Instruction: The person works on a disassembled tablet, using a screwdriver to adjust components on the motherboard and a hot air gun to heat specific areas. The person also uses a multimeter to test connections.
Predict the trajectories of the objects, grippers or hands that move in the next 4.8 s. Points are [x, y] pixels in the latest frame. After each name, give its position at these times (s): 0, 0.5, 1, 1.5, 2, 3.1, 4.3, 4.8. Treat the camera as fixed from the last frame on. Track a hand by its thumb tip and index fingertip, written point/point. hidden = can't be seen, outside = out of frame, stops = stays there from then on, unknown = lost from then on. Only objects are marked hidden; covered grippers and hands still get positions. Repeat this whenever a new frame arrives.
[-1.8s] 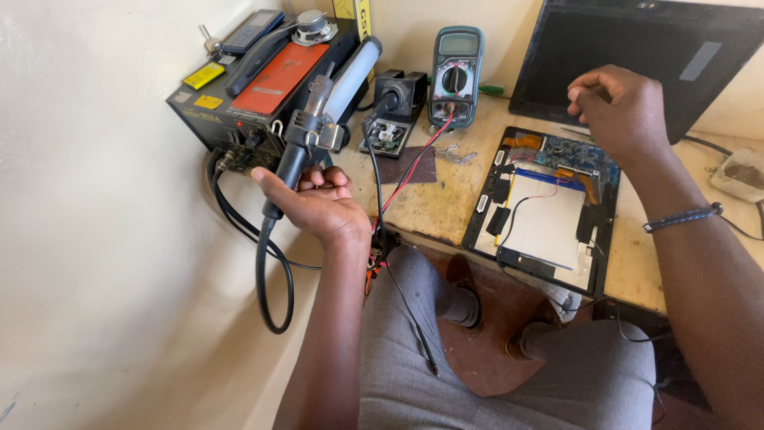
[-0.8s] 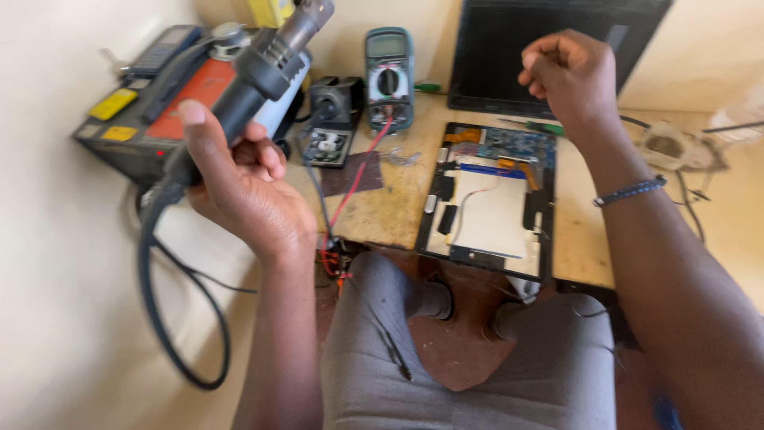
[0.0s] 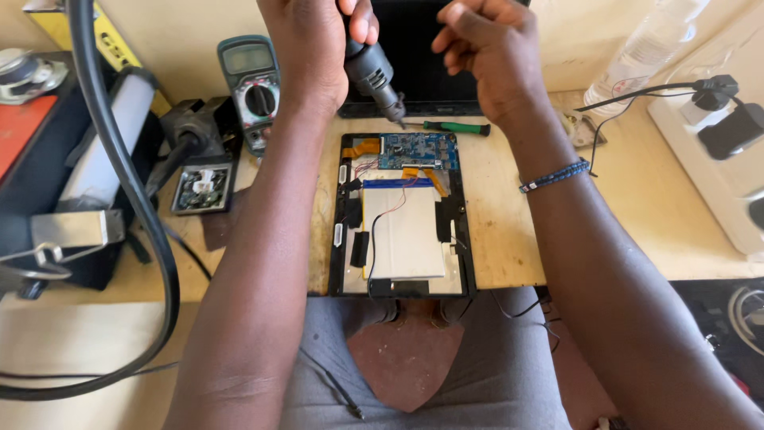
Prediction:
black hot air gun: [364, 60] [373, 59] [372, 62] [394, 79] [408, 59] [363, 54] [366, 65] [368, 65]
left hand: outside outside/[366, 4] outside/[365, 12] outside/[397, 20] outside outside/[347, 19] outside/[351, 25] outside/[352, 25]
right hand: [456, 6]/[447, 19] [414, 43]/[408, 49] [405, 50]/[401, 38] [388, 67]/[396, 35] [405, 27]/[406, 22] [461, 107]/[447, 97] [445, 119]/[438, 110] [443, 118]/[437, 111]

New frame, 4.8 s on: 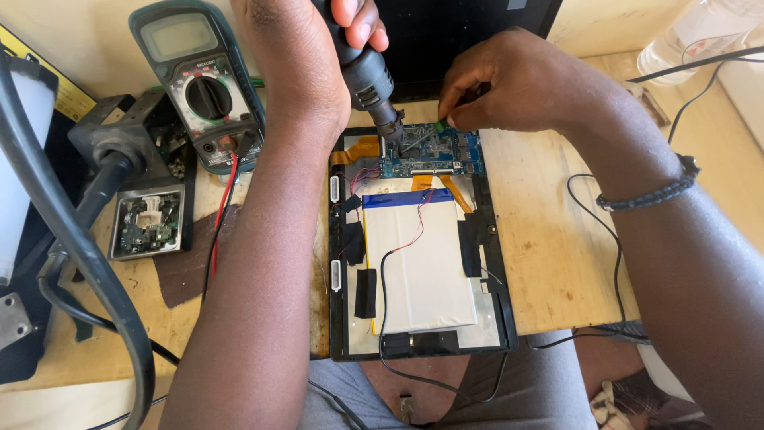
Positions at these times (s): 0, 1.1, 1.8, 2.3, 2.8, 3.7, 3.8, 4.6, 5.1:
black hot air gun: [358, 62] [363, 65] [368, 67] stops

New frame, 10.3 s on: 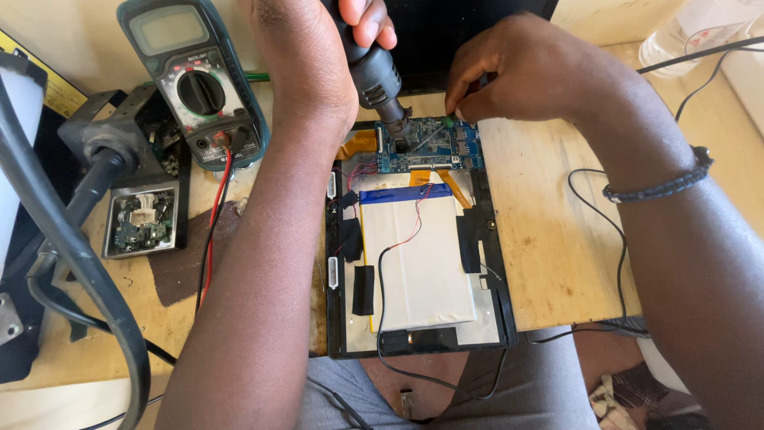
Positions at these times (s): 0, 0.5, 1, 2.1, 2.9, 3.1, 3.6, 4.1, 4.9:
green-handled screwdriver: [449, 122] [455, 118] [460, 108] [455, 111] [444, 119] stops
right hand: [463, 112]/[452, 102] [470, 107]/[457, 98] [474, 100]/[464, 86] [466, 102]/[459, 93] [458, 107]/[451, 100] [457, 109]/[449, 102] stops

